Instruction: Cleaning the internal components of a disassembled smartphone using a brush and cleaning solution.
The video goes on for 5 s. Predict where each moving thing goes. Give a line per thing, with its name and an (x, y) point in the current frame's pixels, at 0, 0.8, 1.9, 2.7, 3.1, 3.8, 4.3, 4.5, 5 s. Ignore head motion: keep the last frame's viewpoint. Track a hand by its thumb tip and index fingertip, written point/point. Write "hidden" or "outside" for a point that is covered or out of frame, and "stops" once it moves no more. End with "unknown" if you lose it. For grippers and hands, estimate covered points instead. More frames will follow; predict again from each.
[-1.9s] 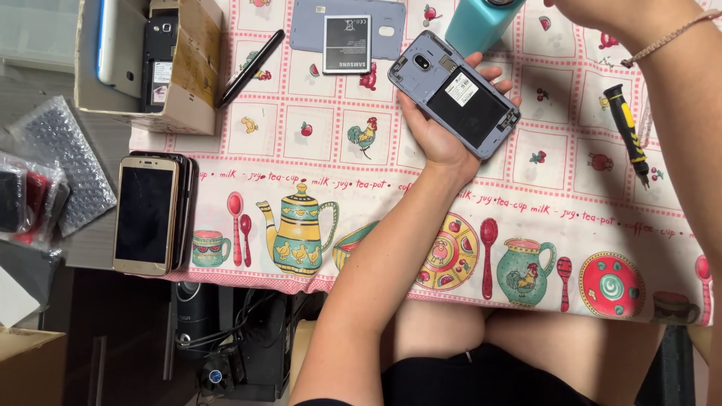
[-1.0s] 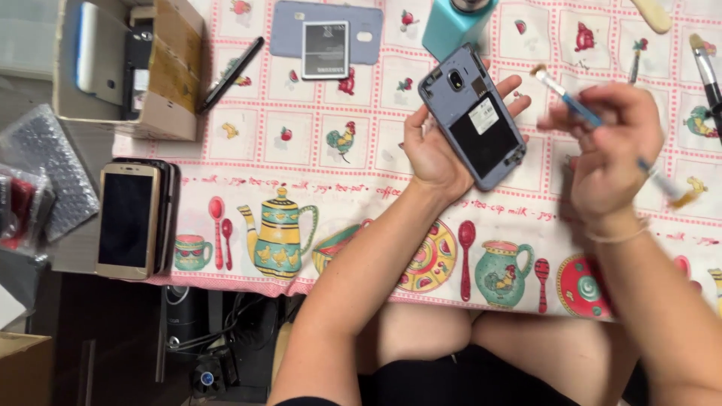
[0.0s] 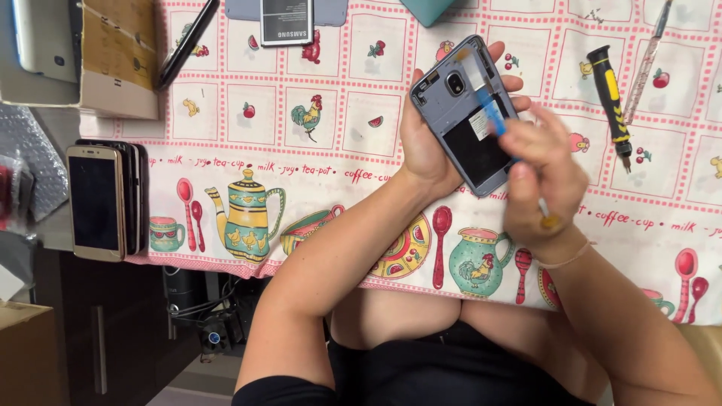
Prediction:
blue double-ended brush: (507, 136) (466, 154) (462, 160) (486, 134) (497, 133) (508, 116) (516, 110) (510, 127) (506, 137)
left hand: (421, 76)/(498, 50) (435, 67)/(496, 47) (423, 69)/(485, 46) (431, 70)/(492, 50) (429, 71)/(489, 51) (434, 70)/(498, 55) (438, 68)/(502, 56) (430, 66)/(498, 51) (422, 66)/(492, 50)
right hand: (524, 164)/(508, 144) (488, 175)/(468, 162) (486, 175)/(465, 165) (501, 159)/(486, 145) (515, 156)/(499, 140) (519, 147)/(506, 128) (526, 141)/(515, 122) (531, 150)/(515, 133) (528, 156)/(509, 140)

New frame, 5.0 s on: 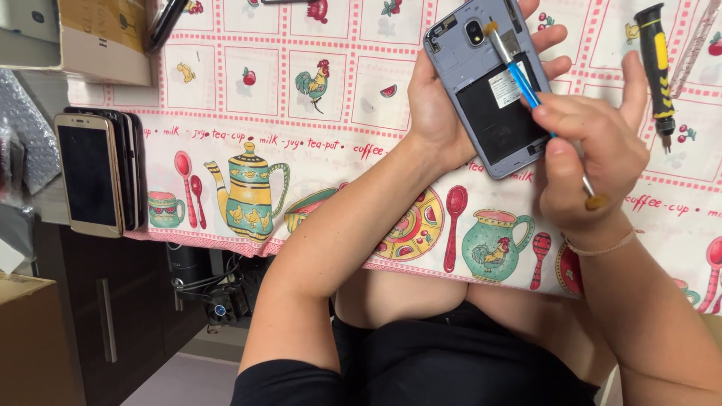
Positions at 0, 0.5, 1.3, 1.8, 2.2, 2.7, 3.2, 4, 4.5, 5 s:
blue double-ended brush: (539, 111) (557, 100) (518, 124) (517, 122) (492, 142) (505, 128) (520, 120) (504, 146) (506, 148) (545, 121)
left hand: (445, 25)/(531, 5) (457, 30)/(526, 13) (456, 33)/(527, 14) (455, 35)/(522, 21) (450, 33)/(519, 19) (447, 28)/(518, 17) (445, 26)/(522, 18) (447, 23)/(520, 10) stops
right hand: (565, 132)/(542, 114) (571, 130)/(549, 113) (543, 148)/(518, 138) (530, 149)/(505, 136) (521, 157)/(496, 148) (529, 153)/(502, 145) (546, 145)/(517, 135) (545, 154)/(510, 155) (544, 159)/(512, 158) (579, 149)/(546, 139)

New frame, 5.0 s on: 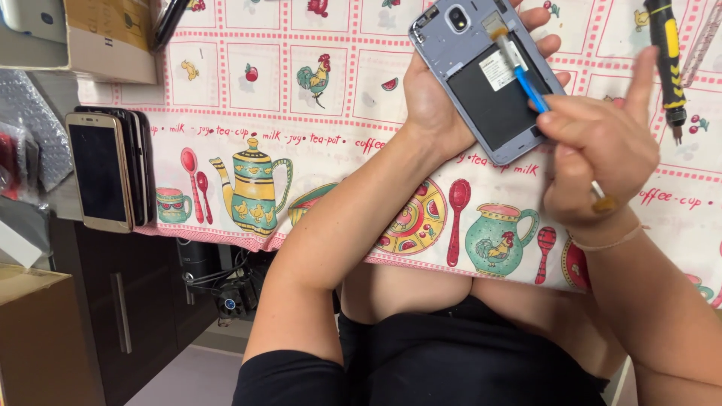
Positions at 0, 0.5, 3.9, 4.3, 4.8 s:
blue-gray smartphone with back removed: (487, 72) (492, 73) (399, 15) (374, 11) (374, 20)
blue double-ended brush: (545, 113) (560, 109) outside outside (536, 38)
left hand: (441, 11)/(516, 2) (450, 13)/(531, 4) outside (299, 6)/outside (301, 18)/outside
right hand: (579, 141)/(547, 131) (595, 139)/(561, 126) outside outside/(550, 0) (527, 12)/(520, 24)

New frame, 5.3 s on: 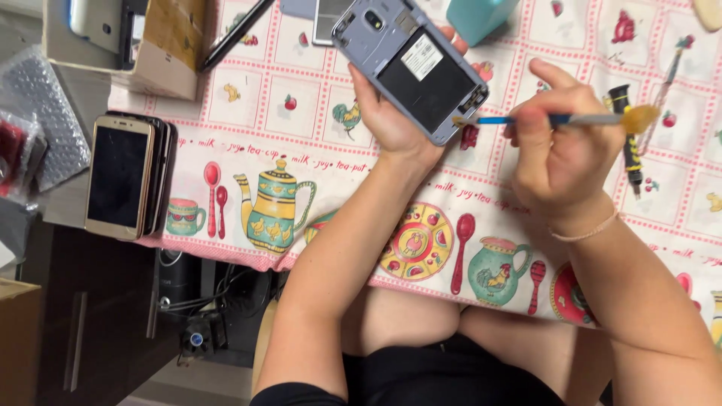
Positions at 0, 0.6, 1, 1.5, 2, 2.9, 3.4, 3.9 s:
blue-gray smartphone with back removed: (411, 64) (437, 66) (462, 83) (469, 86) (457, 81) (443, 83) (457, 87) (470, 95)
blue double-ended brush: (536, 120) (517, 128) (512, 113) (533, 101) (574, 95) (537, 113) (568, 90) (581, 97)
left hand: (351, 63)/(428, 25) (383, 57)/(465, 33) (417, 58)/(492, 57) (421, 57)/(502, 66) (407, 57)/(491, 55) (390, 62)/(471, 49) (402, 60)/(485, 54) (425, 58)/(506, 68)
right hand: (534, 108)/(522, 111) (511, 125)/(497, 122) (506, 110)/(494, 105) (526, 96)/(511, 102) (555, 79)/(539, 101) (523, 102)/(528, 108) (556, 76)/(542, 90) (556, 84)/(543, 102)

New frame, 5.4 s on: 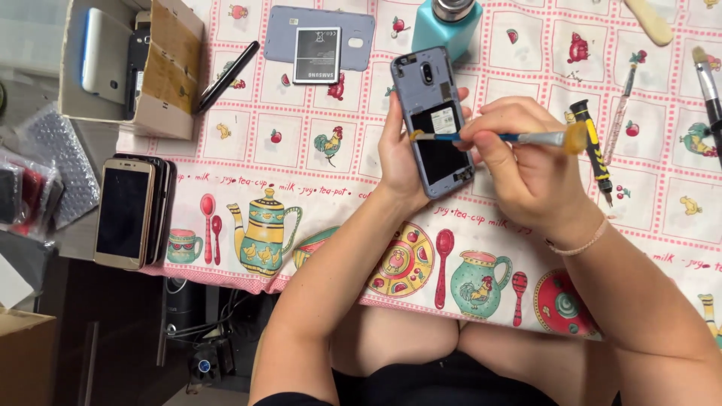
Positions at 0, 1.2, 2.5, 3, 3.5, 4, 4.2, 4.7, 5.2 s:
blue-gray smartphone with back removed: (433, 121) (432, 121) (426, 119) (421, 119) (414, 115) (409, 111) (416, 115) stops
blue double-ended brush: (491, 136) (634, 165) stops
long black-handled brush: (714, 113) outside hidden (599, 237) (543, 227) (552, 275) (598, 240) (578, 259) (532, 270)
left hand: (393, 94)/(464, 92) (386, 109)/(452, 72) (379, 105)/(447, 68) (373, 110)/(444, 70) (364, 114)/(433, 69) (358, 115)/(428, 65) (365, 115)/(436, 68) (364, 114)/(435, 73) (356, 112)/(440, 81)
right hand: (478, 131)/(465, 137) (712, 172)/(706, 125) outside (504, 174)/(493, 170) (491, 178)/(481, 181) (464, 198)/(457, 194) (496, 168)/(483, 182) (488, 181)/(476, 181) (461, 202)/(459, 192)

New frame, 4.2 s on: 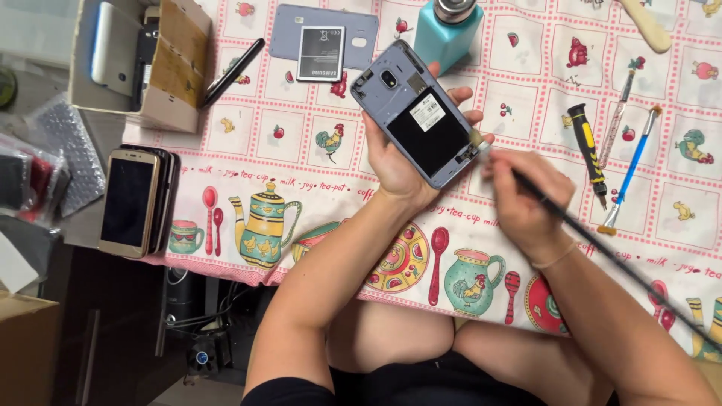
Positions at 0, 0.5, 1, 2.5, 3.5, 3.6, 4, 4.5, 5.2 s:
blue-gray smartphone with back removed: (415, 114) (416, 120) (411, 117) (451, 126) (431, 120) (429, 122) (428, 118) (445, 129) (453, 140)
long black-handled brush: (587, 237) (566, 254) (523, 265) (581, 243) (556, 228) (538, 253) (502, 244) (519, 217) (517, 218)
left hand: (365, 112)/(435, 68) (364, 112)/(435, 73) (356, 110)/(438, 81) (404, 122)/(489, 107) (379, 110)/(469, 92) (376, 111)/(465, 92) (370, 109)/(466, 90) (392, 116)/(486, 106) (404, 115)/(485, 99)
right hand: (491, 167)/(479, 180) (484, 180)/(472, 180) (457, 200)/(456, 190) (503, 189)/(477, 179) (489, 178)/(482, 174) (468, 196)/(463, 192) (468, 205)/(452, 185) (489, 185)/(476, 157) (494, 177)/(485, 151)

